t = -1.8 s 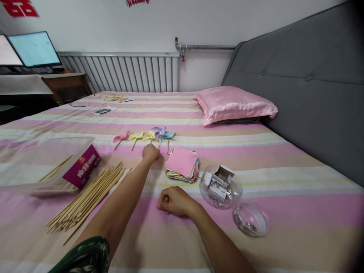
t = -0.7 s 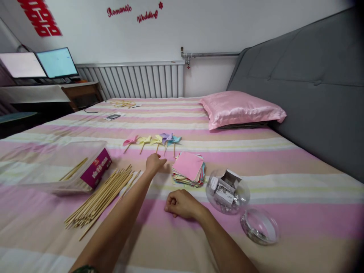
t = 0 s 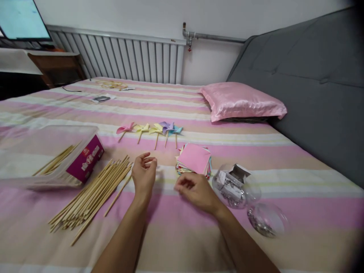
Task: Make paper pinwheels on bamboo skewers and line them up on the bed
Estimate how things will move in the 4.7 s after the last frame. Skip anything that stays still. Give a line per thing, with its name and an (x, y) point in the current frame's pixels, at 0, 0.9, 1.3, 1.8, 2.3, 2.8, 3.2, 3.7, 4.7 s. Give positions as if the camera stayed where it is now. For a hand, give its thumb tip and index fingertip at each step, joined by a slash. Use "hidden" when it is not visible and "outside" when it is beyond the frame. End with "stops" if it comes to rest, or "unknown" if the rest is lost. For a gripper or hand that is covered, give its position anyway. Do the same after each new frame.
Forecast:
pink paper square: (194, 158) (193, 157) (193, 156) (194, 156) (193, 155) (195, 153) (196, 152) (201, 158) (182, 179)
left hand: (157, 159)/(150, 153) (169, 164)/(168, 158) (178, 167)/(180, 158) (181, 168)/(182, 159) (183, 170)/(179, 154) (181, 167)/(176, 156) (189, 178)/(194, 167) (189, 178)/(193, 168) unknown
right hand: (177, 186)/(178, 188) (194, 169)/(194, 158) (194, 169)/(193, 159) (195, 169)/(193, 159) (194, 169)/(194, 160) (201, 167)/(193, 160) (205, 164)/(198, 160) (214, 167)/(207, 156) (164, 197)/(164, 169)

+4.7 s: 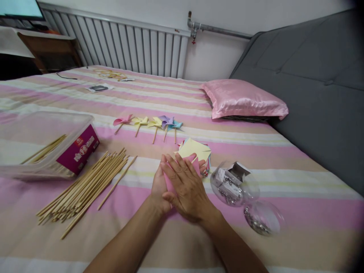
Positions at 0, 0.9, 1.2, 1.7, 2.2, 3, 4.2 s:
pink paper square: (181, 174) (180, 187) (167, 242) outside outside outside (165, 258)
right hand: (161, 193)/(162, 164) (188, 170)/(202, 151) (185, 226)/(194, 195) outside/(199, 247) outside/(167, 264) outside/(171, 257) (156, 269)/(169, 222)

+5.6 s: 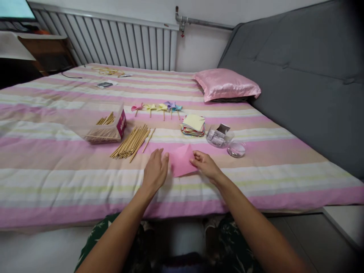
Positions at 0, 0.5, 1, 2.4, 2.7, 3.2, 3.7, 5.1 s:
pink paper square: (183, 161) (186, 170) (185, 172) (183, 170) (180, 173) (180, 173) (180, 170) (180, 174)
left hand: (166, 155)/(164, 149) (181, 164)/(179, 150) (184, 178)/(184, 163) (170, 153)/(175, 160) (183, 165)/(184, 165) (182, 166)/(183, 164) (182, 166)/(182, 165) (184, 168)/(184, 171)
right hand: (189, 160)/(186, 157) (188, 155)/(185, 149) unknown

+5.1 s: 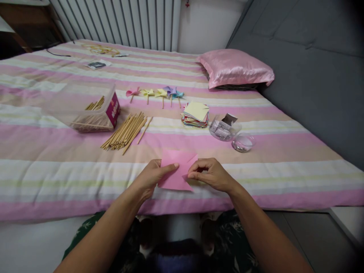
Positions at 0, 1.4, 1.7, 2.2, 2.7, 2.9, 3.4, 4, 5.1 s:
pink paper square: (178, 171) (180, 175) (180, 175) (180, 170) (181, 167) (182, 167) (184, 177) (184, 179) (174, 167)
left hand: (182, 165)/(183, 168) (183, 168)/(184, 169) (186, 174)/(184, 169) (183, 167)/(180, 160) (185, 166)/(182, 161) (187, 168)/(184, 163) (184, 168)/(183, 176) (186, 178)/(184, 178) (173, 164)/(173, 163)
right hand: (187, 176)/(189, 179) (187, 175)/(191, 176) (187, 174)/(192, 178) (185, 171)/(191, 149) (185, 167)/(187, 167) (186, 168)/(189, 169) (185, 175)/(184, 172) (184, 178)/(184, 176) (186, 175)/(180, 174)

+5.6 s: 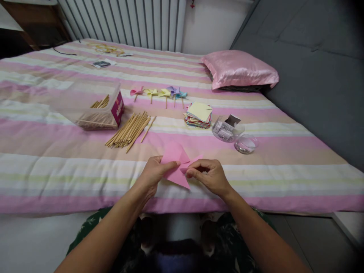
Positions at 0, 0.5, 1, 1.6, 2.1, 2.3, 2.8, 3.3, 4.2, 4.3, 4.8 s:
pink paper square: (179, 165) (180, 163) (180, 163) (180, 163) (181, 163) (181, 163) (181, 163) (183, 163) (184, 171) stops
left hand: (181, 163)/(180, 164) (182, 163)/(182, 164) (185, 163)/(184, 164) (186, 163)/(184, 164) (186, 164)/(184, 163) (186, 164)/(185, 163) (186, 164)/(184, 163) (186, 162)/(185, 161) (188, 169)/(188, 165) stops
right hand: (186, 171)/(185, 173) (187, 166)/(189, 168) (187, 165)/(191, 169) (186, 165)/(191, 171) (187, 166)/(191, 171) (187, 166)/(191, 171) (186, 167)/(192, 171) (185, 167)/(187, 159) (187, 168)/(193, 173) (186, 169)/(191, 174) (186, 169)/(187, 168)

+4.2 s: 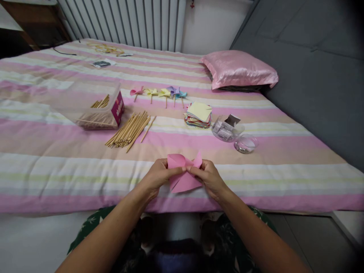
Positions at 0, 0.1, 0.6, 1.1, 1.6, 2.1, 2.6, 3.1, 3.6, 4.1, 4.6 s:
pink paper square: (184, 171) (184, 171) (184, 171) (182, 171) (183, 171) (175, 161) (177, 162) (177, 162) (177, 162) (180, 161) (182, 162)
left hand: (188, 168)/(188, 165) (188, 169)/(188, 166) (187, 169)/(187, 166) (184, 169)/(184, 165) (184, 170)/(186, 163) (175, 157)/(173, 153) (178, 158)/(176, 155) (180, 159)/(179, 158) (180, 159)/(178, 158) (182, 160)/(181, 152) (185, 161)/(185, 154)
right hand: (187, 168)/(193, 173) (186, 169)/(191, 174) (186, 168)/(187, 168) (186, 167)/(187, 165) (193, 158)/(194, 160) (191, 174)/(184, 164) (183, 174)/(179, 170) (182, 169)/(183, 171) (183, 168)/(184, 170) (187, 164)/(187, 167) (186, 164)/(187, 166)

